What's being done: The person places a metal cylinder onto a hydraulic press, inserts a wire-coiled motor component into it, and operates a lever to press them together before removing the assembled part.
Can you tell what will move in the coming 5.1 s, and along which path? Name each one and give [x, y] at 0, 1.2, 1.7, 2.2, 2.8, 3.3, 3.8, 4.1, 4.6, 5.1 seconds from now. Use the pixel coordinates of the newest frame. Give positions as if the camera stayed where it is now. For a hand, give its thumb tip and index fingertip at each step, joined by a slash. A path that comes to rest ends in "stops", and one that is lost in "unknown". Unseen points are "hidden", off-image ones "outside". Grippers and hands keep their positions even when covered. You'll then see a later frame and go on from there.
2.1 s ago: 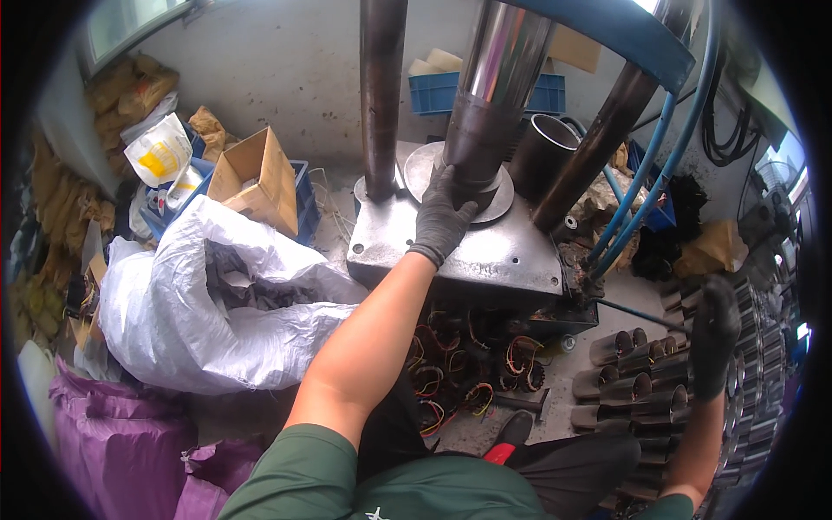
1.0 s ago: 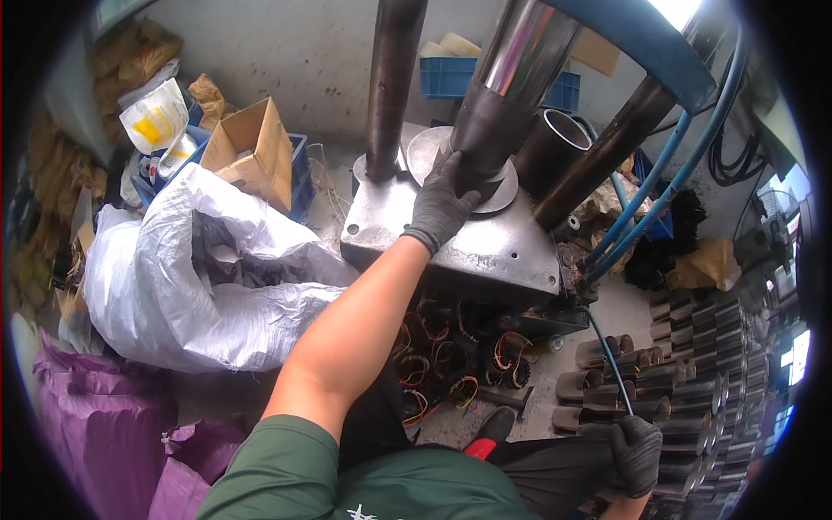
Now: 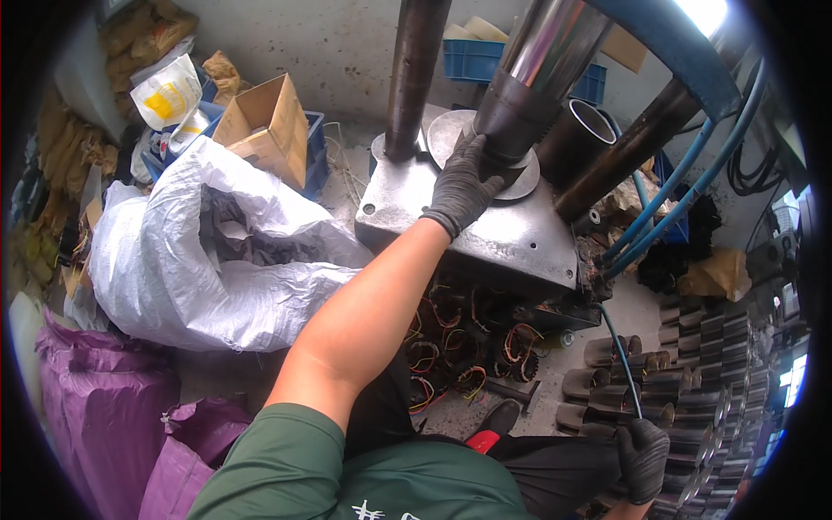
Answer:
blue press lever with ball knob: [624, 367] [628, 366] [627, 367] [624, 371] [625, 368] [625, 367] [629, 359] [629, 359] [632, 356] [674, 305]
shiny steel cylinder housing: [554, 45] [549, 59] [547, 62] [548, 64] [542, 72] [542, 74] [540, 76] [539, 75] [540, 78] [543, 70]
dark metal press sleeve: [512, 118] [517, 126] [518, 125] [518, 128] [515, 129] [516, 132] [515, 132] [515, 131] [515, 134] [506, 136]
left hand: [496, 180]/[478, 134] [523, 146]/[486, 91] [516, 139]/[499, 95] [527, 145]/[500, 89] [532, 137]/[501, 97] [517, 147]/[493, 94] [513, 148]/[492, 92] [513, 148]/[493, 92] [525, 152]/[507, 100] [491, 202]/[490, 187]
right hand: [623, 433]/[625, 432] [629, 432]/[626, 424] [627, 434]/[621, 422] [611, 446]/[606, 433] [624, 435]/[617, 425] [631, 432]/[623, 422] [634, 428]/[627, 421] [640, 424]/[633, 417] [654, 415]/[649, 411] [744, 261]/[747, 242]

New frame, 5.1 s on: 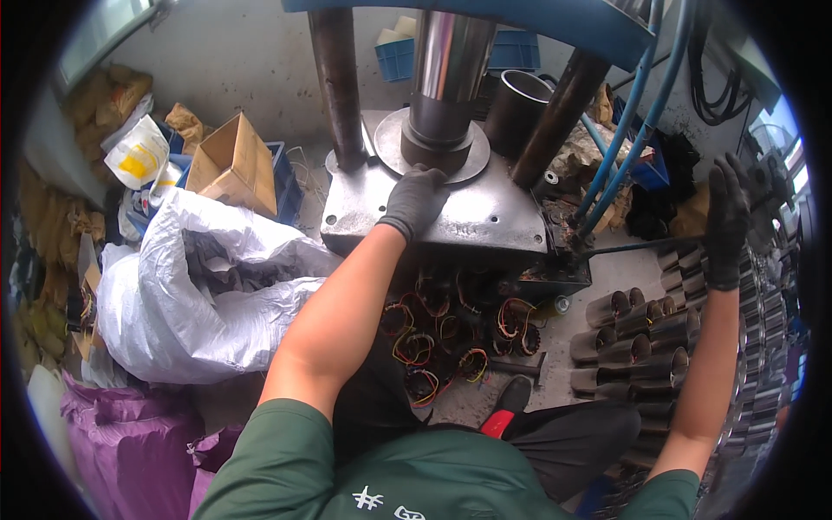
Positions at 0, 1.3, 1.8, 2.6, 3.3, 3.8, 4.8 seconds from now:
blue press lever with ball knob: [650, 244] [640, 246] [632, 264] [621, 293] [606, 299] stops
shiny steel cylinder housing: [451, 57] [451, 57] [451, 57] [451, 57] [451, 57] [454, 59] [483, 259]
dark metal press sleeve: [439, 122] [439, 122] [439, 122] [439, 122] [439, 122] [439, 122] [483, 197]
left hand: [444, 188]/[441, 175] [491, 176]/[481, 155] [485, 235]/[492, 220] [504, 202]/[506, 180] [528, 297]/[523, 284] [479, 160]/[485, 162] [492, 166]/[482, 161]
right hand: [715, 182]/[711, 161] [685, 185]/[687, 181] [686, 230]/[689, 219] [666, 320]/[673, 307] [585, 240]/[591, 213] [419, 23]/[436, 16] [517, 278]/[497, 261]

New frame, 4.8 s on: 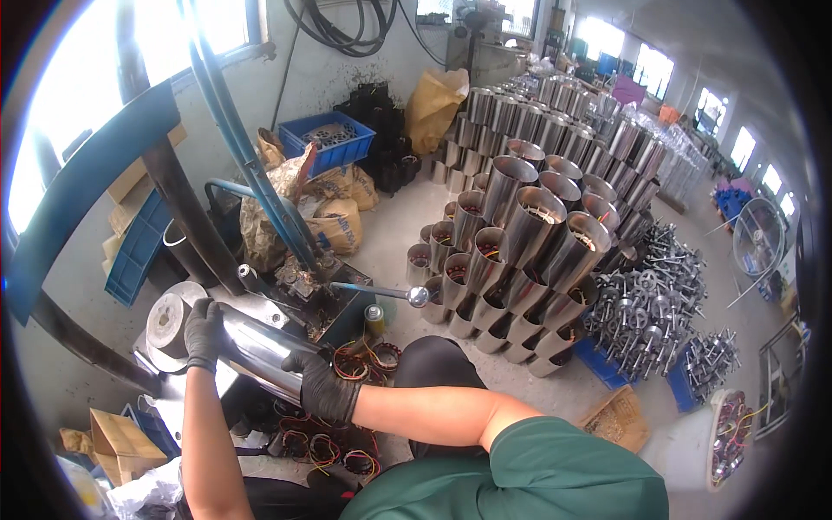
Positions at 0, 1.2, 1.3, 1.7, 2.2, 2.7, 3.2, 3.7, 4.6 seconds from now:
shiny steel cylinder housing: [276, 360] [304, 363] [302, 356] [308, 341] [300, 363] [286, 366] [316, 375] [391, 344] [544, 401]
dark metal press sleeve: [226, 330] [249, 325] [245, 324] [245, 324] [225, 339] [227, 342] [239, 341] [236, 344] [193, 352]
left hand: [213, 304]/[210, 304] [224, 290]/[224, 295] [220, 295]/[220, 298] [215, 306]/[219, 307] [198, 318]/[184, 301] [217, 329]/[211, 319] [208, 308]/[204, 307] [190, 307]/[185, 303] [156, 308]/[155, 315]
right hand: [284, 361]/[270, 360] [324, 355]/[297, 361] [317, 373]/[293, 376] [328, 372]/[322, 378] [329, 362]/[297, 356] [303, 359]/[279, 357] [340, 414]/[330, 385] [379, 328]/[359, 326] [534, 404]/[538, 406]

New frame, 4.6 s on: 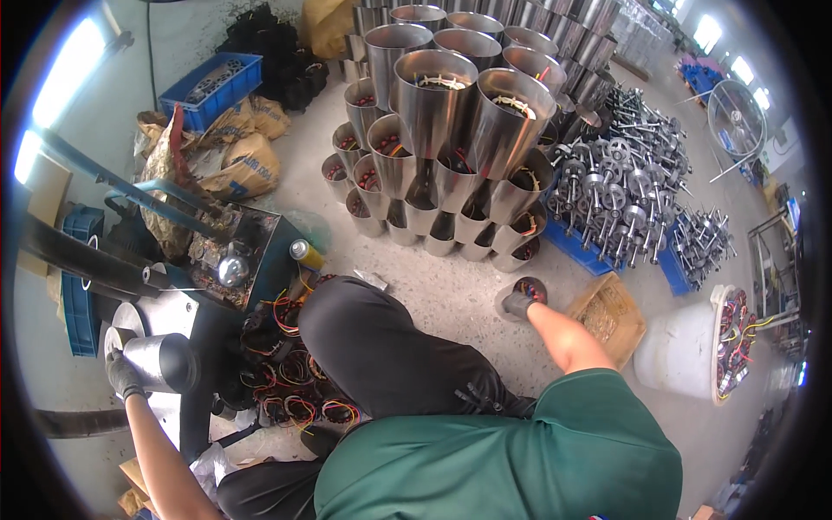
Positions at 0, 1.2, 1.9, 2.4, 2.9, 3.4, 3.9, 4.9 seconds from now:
shiny steel cylinder housing: [523, 296] [525, 264] hidden hidden hidden hidden hidden hidden
dark metal press sleeve: [159, 363] [171, 363] [166, 352] [150, 338] [94, 328] [93, 346] [96, 354] [96, 354]
left hand: [112, 344]/[116, 348] [133, 371]/[132, 366] [148, 373]/[155, 360] [141, 349]/[160, 329] [113, 336]/[109, 316] [115, 371]/[119, 364] [120, 384]/[117, 378] [153, 383]/[146, 367]
right hand: [511, 303]/[516, 304] [505, 265]/[511, 264] [152, 334]/[162, 344] [144, 369]/[139, 347] [105, 336]/[100, 336] [89, 334]/[87, 335] [190, 373]/[178, 377] [331, 374]/[317, 365]

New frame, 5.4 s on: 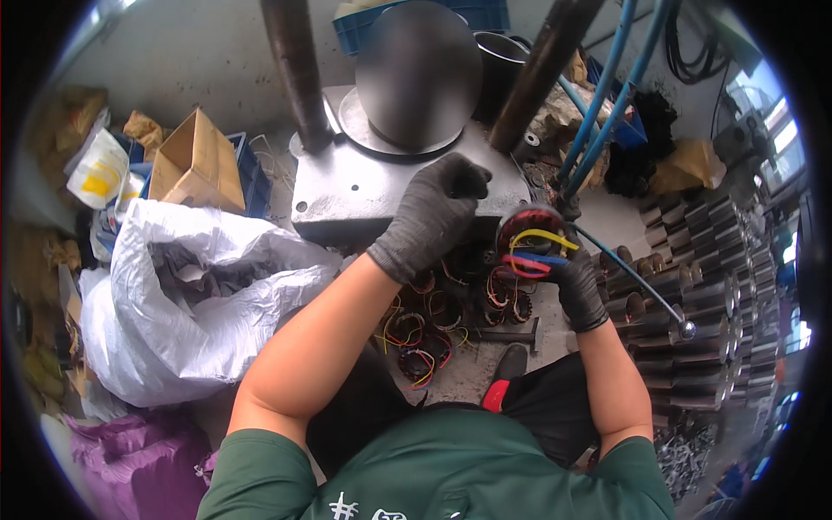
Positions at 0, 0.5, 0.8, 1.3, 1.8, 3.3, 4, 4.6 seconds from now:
wire-coiled motor stator: [533, 240] [544, 215] [536, 218] [505, 214] [470, 183] [458, 184] stops
left hand: [478, 197]/[483, 182] [524, 242]/[508, 186] [503, 222]/[516, 195] [481, 217]/[469, 177] [472, 205]/[468, 144] [440, 203]/[448, 155] [458, 215]/[448, 154] [449, 205]/[443, 145]
right hand: [543, 253]/[543, 231] [550, 236]/[538, 212] [540, 238]/[532, 213] [522, 234]/[523, 216] [466, 196]/[469, 149] [504, 289]/[504, 283] [504, 299]/[505, 293] [506, 297]/[509, 292]

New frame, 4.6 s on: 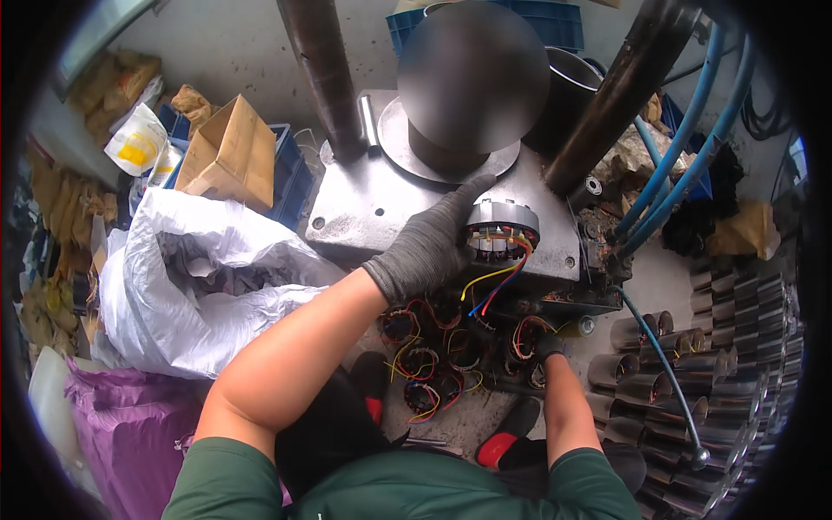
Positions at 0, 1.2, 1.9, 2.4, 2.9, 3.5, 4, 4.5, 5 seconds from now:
wire-coiled motor stator: [501, 231] [520, 224] [520, 234] [518, 226] [522, 225] [529, 232] stops
orange-handled screwdriver: hidden [586, 249] [569, 250] [571, 269] [585, 263] [565, 280] [576, 287] [575, 281] [573, 281]
left hand: [485, 252]/[489, 180] [522, 251]/[511, 198] [513, 264]/[507, 193] [514, 259]/[502, 192] [512, 255]/[502, 183] [519, 259]/[517, 188] [522, 261]/[517, 184] [525, 256]/[522, 186] [526, 254]/[525, 191]
right hand: [535, 342]/[540, 337] [637, 247]/[581, 228] [617, 226]/[563, 212] [605, 244]/[570, 229] [628, 239]/[588, 220] [611, 255]/[570, 237] [609, 263]/[570, 239] [606, 257]/[571, 237] [596, 256]/[566, 236]

